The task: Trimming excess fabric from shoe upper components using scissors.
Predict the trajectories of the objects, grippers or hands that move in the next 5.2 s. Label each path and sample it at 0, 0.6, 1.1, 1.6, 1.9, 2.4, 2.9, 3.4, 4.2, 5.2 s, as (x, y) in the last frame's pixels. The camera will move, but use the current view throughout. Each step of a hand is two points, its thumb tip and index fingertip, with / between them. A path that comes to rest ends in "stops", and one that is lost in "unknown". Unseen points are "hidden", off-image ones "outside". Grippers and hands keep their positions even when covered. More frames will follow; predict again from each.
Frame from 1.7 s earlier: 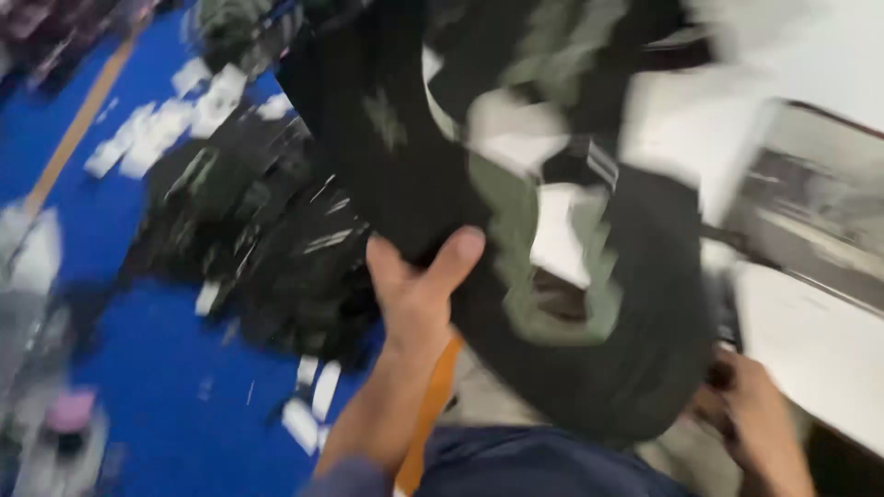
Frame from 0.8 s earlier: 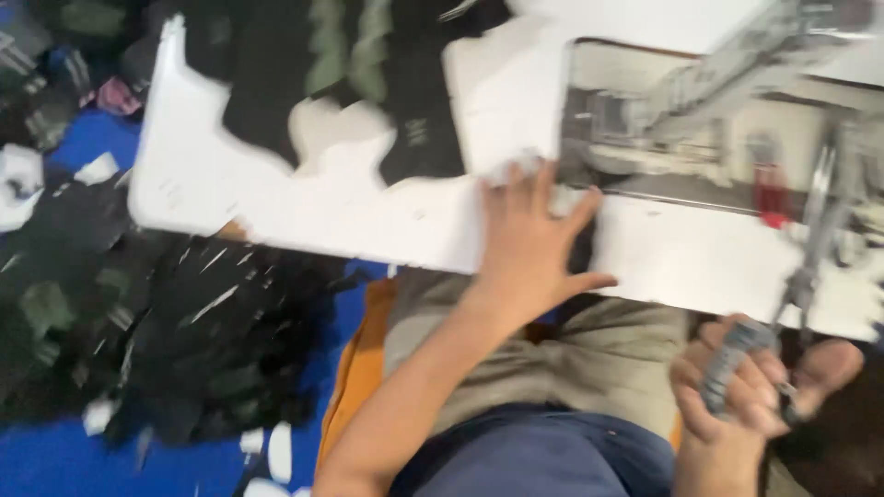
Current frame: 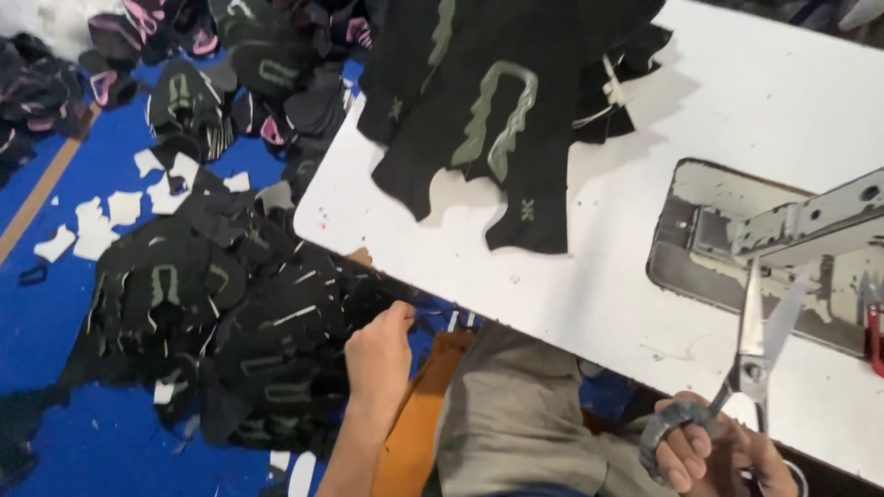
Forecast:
large metal scissors: (749, 373) (720, 370) (662, 375) (641, 398) (618, 399) (606, 418) (617, 408) (610, 386) (600, 378) (610, 412)
black shoe upper with green trim: (490, 124) (495, 126) (468, 268) (511, 272) (549, 271) (553, 267) (568, 287) (556, 281) (555, 280) (587, 307)
left hand: (411, 323)/(408, 304) (459, 158)/(412, 142) (466, 308)/(473, 289) (507, 323)/(490, 279) (532, 330)/(518, 285) (549, 337)/(540, 296) (560, 359)/(552, 322) (562, 358)/(550, 318) (548, 349)/(538, 310) (554, 359)/(549, 327)
right hand: (761, 421)/(671, 392) (700, 411)/(671, 417) (654, 432)/(613, 402) (623, 439)/(597, 430) (618, 482)/(574, 472) (596, 494)/(562, 466) (569, 461)/(563, 460) (569, 456)/(561, 443) (578, 466)/(574, 450) (632, 489)/(598, 425)

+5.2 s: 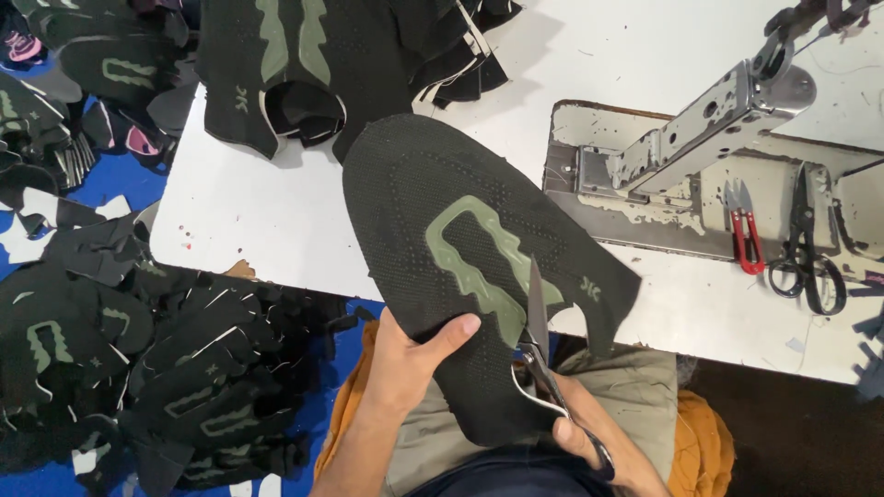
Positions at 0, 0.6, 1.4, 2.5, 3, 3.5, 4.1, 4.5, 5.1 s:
large metal scissors: (537, 356) (541, 362) (520, 366) (540, 370) (554, 368) (550, 352) (553, 361) stops
black shoe upper with green trim: (483, 265) (483, 271) (485, 266) (526, 294) (528, 290) (527, 293) (530, 307) (524, 302) (533, 312)
left hand: (470, 321)/(462, 291) (464, 321)/(461, 277) (450, 284)/(431, 251) (484, 318)/(481, 277) (489, 306)/(482, 260) (486, 306)/(482, 264) (488, 314)/(494, 277) (491, 305)/(489, 262) (496, 312)/(494, 264)
right hand: (562, 423)/(531, 370) (564, 430)/(559, 431) (546, 439)/(509, 431) (537, 428)/(533, 427) (532, 417)/(522, 389) (537, 414)/(535, 411) (548, 416)/(557, 422) (541, 413)/(542, 405) (541, 421)/(537, 410)

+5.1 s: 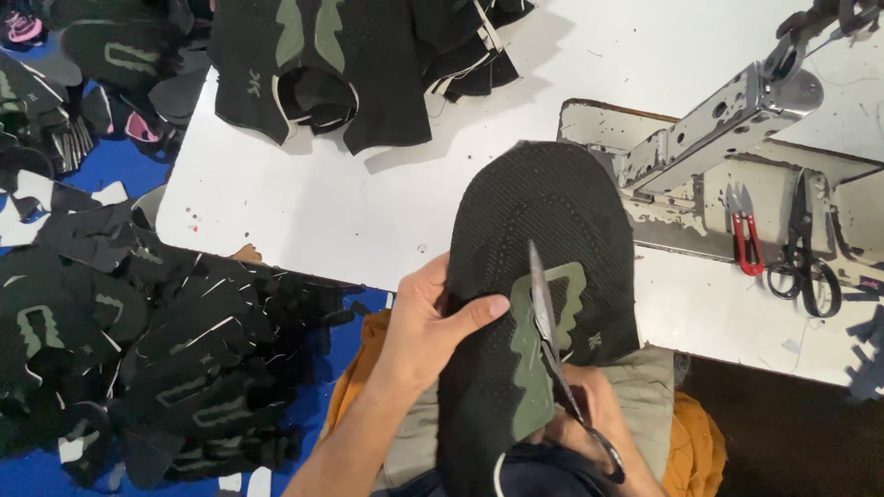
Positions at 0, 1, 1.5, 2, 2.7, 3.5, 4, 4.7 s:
large metal scissors: (552, 356) (559, 341) (561, 296) (560, 305) (529, 308) (556, 309) (560, 307) (565, 304)
black shoe upper with green trim: (539, 304) (545, 294) (537, 302) (542, 309) (528, 294) (567, 285) (563, 261) (555, 270)
left hand: (502, 302)/(501, 255) (508, 310)/(504, 251) (504, 310)/(501, 269) (496, 316)/(490, 277) (460, 312)/(448, 263) (512, 316)/(502, 281) (532, 327)/(524, 288) (522, 316)/(521, 291)
right hand: (541, 415)/(537, 405) (557, 397)/(570, 341) (528, 479)/(516, 454) (521, 478)/(507, 471) (537, 413)/(531, 410) (542, 465)/(537, 451) unknown

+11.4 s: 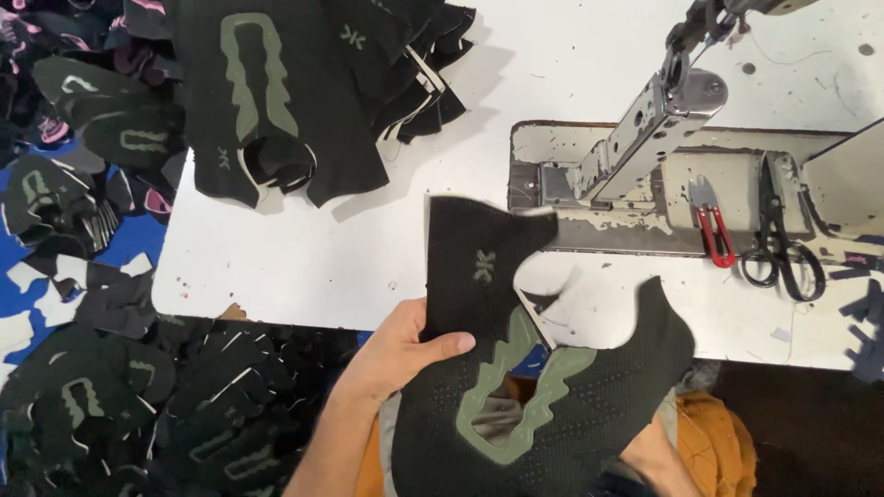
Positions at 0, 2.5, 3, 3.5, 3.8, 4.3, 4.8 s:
large metal scissors: (541, 331) hidden hidden (602, 270) (590, 298) (549, 342) (553, 357)
black shoe upper with green trim: (260, 86) (315, 308) (350, 311) (375, 315) (314, 279) (460, 237) (491, 252)
black fabric scrap: (544, 297) (530, 272) (530, 272) (530, 272) (530, 272) hidden hidden
left hand: (472, 344)/(481, 320) (314, 341)/(326, 321) (355, 354)/(352, 330) (389, 357)/(374, 335) (360, 338)/(331, 299) (465, 306)/(450, 263) (488, 317)/(477, 284)

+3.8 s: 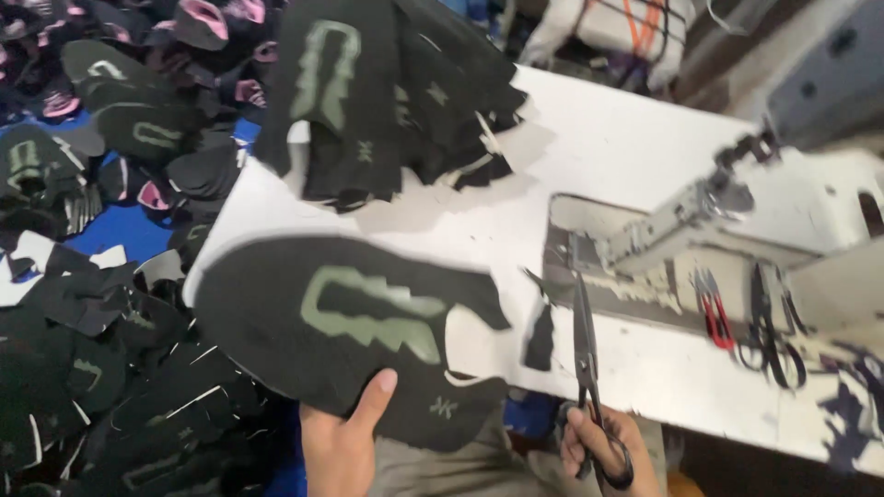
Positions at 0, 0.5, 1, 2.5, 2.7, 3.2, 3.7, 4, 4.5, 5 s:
large metal scissors: (587, 376) (557, 411) (559, 426) (554, 438) (562, 445) (566, 447) (556, 441) (555, 446) (556, 445) (570, 441)
black shoe upper with green trim: (370, 318) (510, 301) (532, 318) (530, 345) (542, 351) (544, 346) (545, 344) (562, 347) (566, 365) (564, 365)
left hand: (392, 381)/(367, 340) (501, 363)/(488, 322) (519, 377)/(510, 345) (517, 395)/(509, 370) (527, 402)/(515, 363) (511, 382)/(506, 350) (511, 356)/(493, 315) (520, 359)/(510, 315) (526, 379)/(522, 339) (535, 384)/(528, 351)
right hand: (573, 413)/(576, 438) outside/(517, 475) outside outside/(538, 480) (554, 478)/(524, 463) outside (552, 490)/outside outside outside (553, 491)/outside

